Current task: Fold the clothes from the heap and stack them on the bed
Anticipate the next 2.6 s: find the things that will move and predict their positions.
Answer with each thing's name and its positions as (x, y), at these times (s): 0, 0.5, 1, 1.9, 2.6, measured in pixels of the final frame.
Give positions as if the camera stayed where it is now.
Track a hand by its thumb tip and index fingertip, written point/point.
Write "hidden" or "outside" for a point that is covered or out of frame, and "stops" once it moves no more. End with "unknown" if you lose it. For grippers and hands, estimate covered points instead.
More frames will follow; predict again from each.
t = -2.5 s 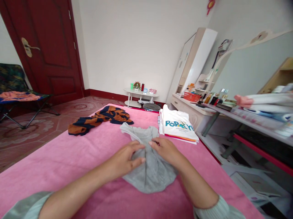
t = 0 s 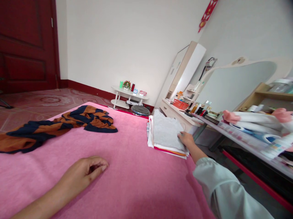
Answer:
light gray garment: (167, 131) (165, 129) (169, 134) (177, 139) (177, 139)
right hand: (179, 134)/(182, 132) (164, 129)/(166, 126) (162, 133)/(165, 128) (120, 167)/(123, 155) (120, 166)/(123, 154)

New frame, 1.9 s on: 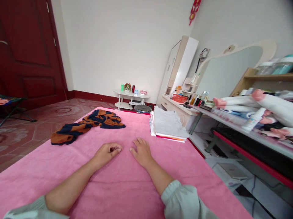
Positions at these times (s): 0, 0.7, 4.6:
orange and navy striped shirt: (88, 124) (88, 124) (132, 142)
left hand: (122, 150)/(123, 151) (121, 151)/(123, 152) (99, 128)/(99, 130)

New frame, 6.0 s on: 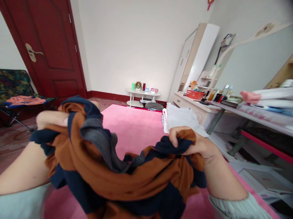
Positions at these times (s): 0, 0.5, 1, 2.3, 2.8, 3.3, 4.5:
orange and navy striped shirt: (126, 176) (147, 127) (146, 128) (160, 130) (149, 132) (141, 149) (137, 154)
right hand: (179, 149)/(177, 141) (162, 131)/(162, 127) (157, 145)/(154, 137) (196, 118)/(193, 115) (214, 114)/(210, 120) (179, 152)/(175, 152) (162, 141)/(162, 138)

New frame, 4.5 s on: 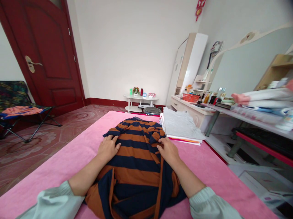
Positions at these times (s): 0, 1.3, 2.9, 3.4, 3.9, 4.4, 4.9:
orange and navy striped shirt: (135, 161) (136, 161) (136, 153) (136, 155) (137, 157) (138, 160) (136, 157)
left hand: (119, 143)/(118, 136) (120, 148)/(123, 144) (115, 122)/(116, 114) (106, 178)/(116, 160) unknown
right hand: (159, 146)/(159, 143) (157, 147)/(159, 139) (162, 121)/(162, 113) (163, 160)/(159, 145) unknown

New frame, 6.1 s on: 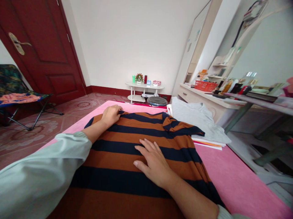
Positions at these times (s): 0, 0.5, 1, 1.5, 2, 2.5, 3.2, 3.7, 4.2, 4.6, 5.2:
orange and navy striped shirt: (137, 158) (134, 167) (136, 165) (134, 169) (133, 162) (134, 162) (135, 162) (134, 162) (135, 163) (135, 172) (127, 193)
left hand: (119, 114)/(121, 112) (113, 146)/(123, 136) (106, 152)/(113, 149) (99, 144)/(102, 145) (99, 124)/(101, 118) (102, 122)/(101, 124) (93, 118)/(91, 113) (98, 123)/(94, 119) (109, 110)/(107, 105) (116, 138)/(116, 127) outside

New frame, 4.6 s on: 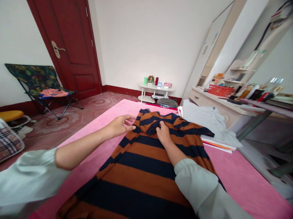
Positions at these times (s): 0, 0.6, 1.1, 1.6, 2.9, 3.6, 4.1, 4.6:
orange and navy striped shirt: (149, 158) (144, 171) (162, 164) (161, 155) (160, 153) (164, 177) (169, 168) (167, 160)
left hand: (137, 128)/(136, 120) (82, 193)/(64, 203) (145, 201)/(135, 205) (151, 142)/(150, 129) (151, 143)/(149, 133) unknown
right hand: (159, 127)/(156, 123) (144, 131)/(145, 128) (154, 116)/(154, 118) (159, 126)/(156, 119) (147, 120)/(149, 114) (158, 151)/(156, 139) (199, 136)/(194, 126) (203, 114)/(200, 116)

